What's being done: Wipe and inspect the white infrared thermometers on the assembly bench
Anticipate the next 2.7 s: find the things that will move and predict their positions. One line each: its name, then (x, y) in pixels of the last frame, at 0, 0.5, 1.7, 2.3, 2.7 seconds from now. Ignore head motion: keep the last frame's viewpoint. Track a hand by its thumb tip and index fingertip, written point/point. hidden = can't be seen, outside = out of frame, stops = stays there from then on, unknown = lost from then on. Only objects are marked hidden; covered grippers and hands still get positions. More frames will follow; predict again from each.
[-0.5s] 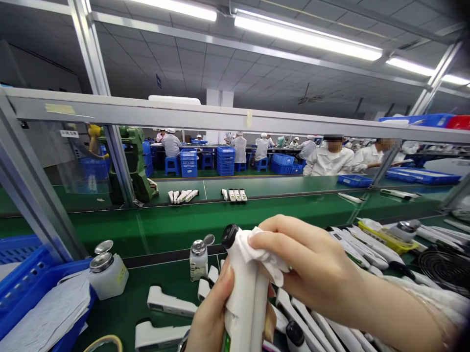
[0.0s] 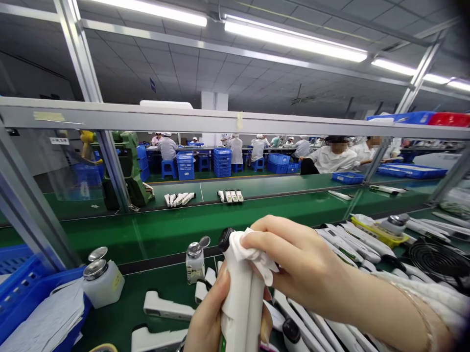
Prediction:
white wiping cloth: (253, 254) (258, 290) (257, 266) (263, 275) (249, 244)
white infrared thermometer: (236, 301) (242, 304) (235, 302) (241, 306) (222, 293)
white infrared thermometer: (255, 308) (260, 330) (254, 315) (258, 320) (235, 305)
left hand: (233, 265)/(257, 273) (234, 268)/(271, 288) (230, 264)/(256, 281) (240, 267)/(253, 267) (211, 248)/(225, 241)
right hand: (263, 280)/(244, 276) (270, 283)/(255, 286) (260, 267)/(246, 267) (264, 271)/(248, 270) (250, 251)/(239, 250)

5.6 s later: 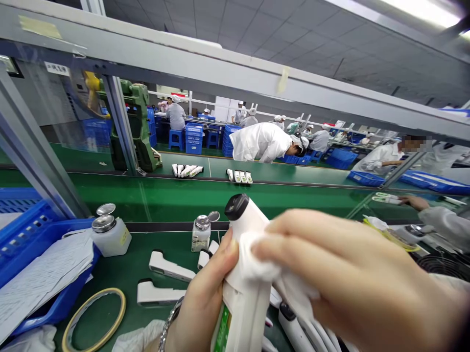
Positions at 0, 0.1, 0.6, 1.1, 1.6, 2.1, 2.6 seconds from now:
white wiping cloth: (270, 269) (276, 221) (276, 222) (292, 210) (376, 252) (266, 324) (305, 254)
white infrared thermometer: hidden hidden hidden (250, 289) (239, 282) (238, 272) (248, 282)
white infrared thermometer: hidden hidden hidden (275, 295) (267, 291) (270, 264) (271, 295)
right hand: (282, 242)/(264, 247) (282, 240)/(265, 242) (274, 246)/(261, 245) (298, 221)/(284, 217) (335, 246)/(341, 228) (304, 303)/(287, 307) (317, 272)/(285, 269)

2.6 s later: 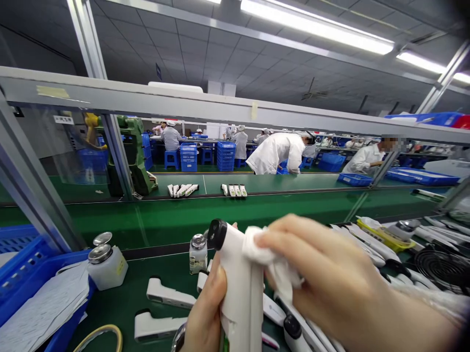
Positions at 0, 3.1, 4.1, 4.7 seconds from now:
white infrared thermometer: (235, 293) (279, 309) (295, 321) (317, 331)
white infrared thermometer: (256, 303) (296, 316) (327, 346) (341, 339)
left hand: (218, 257)/(235, 239) (273, 269)/(284, 264) (283, 275)/(287, 264) (313, 305)/(299, 278)

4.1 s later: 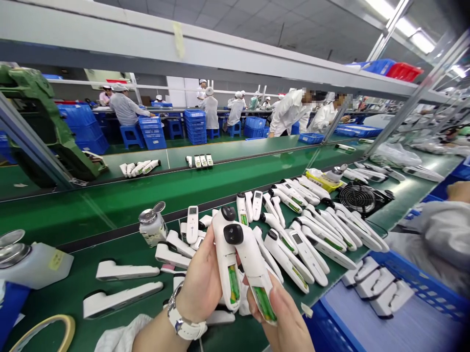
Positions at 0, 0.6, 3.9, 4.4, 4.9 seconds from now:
white infrared thermometer: (227, 262) (243, 265) (234, 298) (236, 295) (236, 290)
white infrared thermometer: (254, 272) (263, 264) (244, 256) (247, 246) (247, 240)
left hand: (218, 228)/(227, 217) (241, 246)/(237, 227) (239, 250)/(239, 266) (239, 250)/(241, 255) (240, 249)/(241, 250)
right hand: (268, 282)/(253, 264) (270, 282)/(261, 252) (253, 264)/(245, 254) (255, 258)/(250, 252) (254, 256)/(250, 252)

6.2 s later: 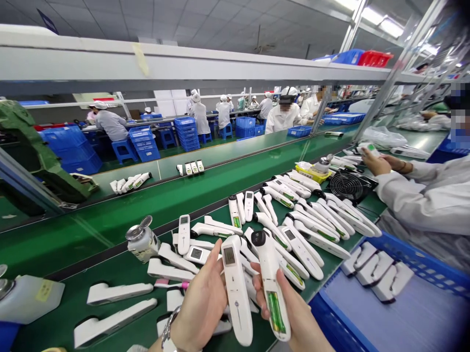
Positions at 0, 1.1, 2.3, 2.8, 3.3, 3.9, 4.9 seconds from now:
white infrared thermometer: (236, 288) hidden (412, 300) stops
white infrared thermometer: (272, 284) hidden (423, 304) stops
white infrared thermometer: (317, 226) (317, 226) (317, 226) (317, 226) (284, 239) (208, 317) (216, 316)
white infrared thermometer: (323, 242) (323, 242) (323, 242) (318, 241) (312, 267) (250, 314) (239, 307)

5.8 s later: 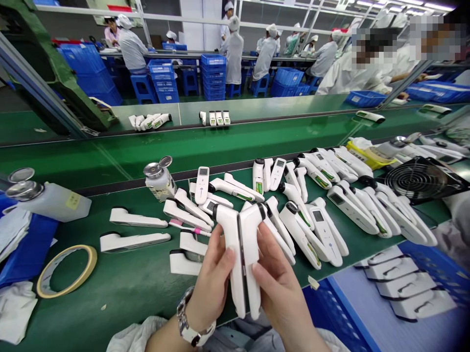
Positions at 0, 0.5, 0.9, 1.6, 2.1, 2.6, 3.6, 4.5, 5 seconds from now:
white infrared thermometer: (234, 259) (232, 262) (233, 258) (228, 257) (231, 255) (230, 250) (229, 243) (210, 255) hidden
white infrared thermometer: (250, 259) (248, 264) (260, 260) (272, 264) (259, 252) (250, 248) (259, 249) (230, 262) hidden
left hand: (228, 244)/(223, 221) (217, 242)/(219, 226) (232, 241)/(236, 227) (231, 244)/(232, 228) (232, 241)/(227, 220) (230, 240)/(221, 218) (235, 250)/(215, 220) (235, 245)/(214, 223) unknown
right hand: (257, 260)/(262, 227) (253, 265)/(256, 231) (255, 256)/(262, 226) (279, 251)/(273, 225) (282, 251)/(265, 219) (259, 261)/(264, 228) (256, 265)/(274, 231) (250, 242)/(257, 220) (260, 240)/(253, 229)

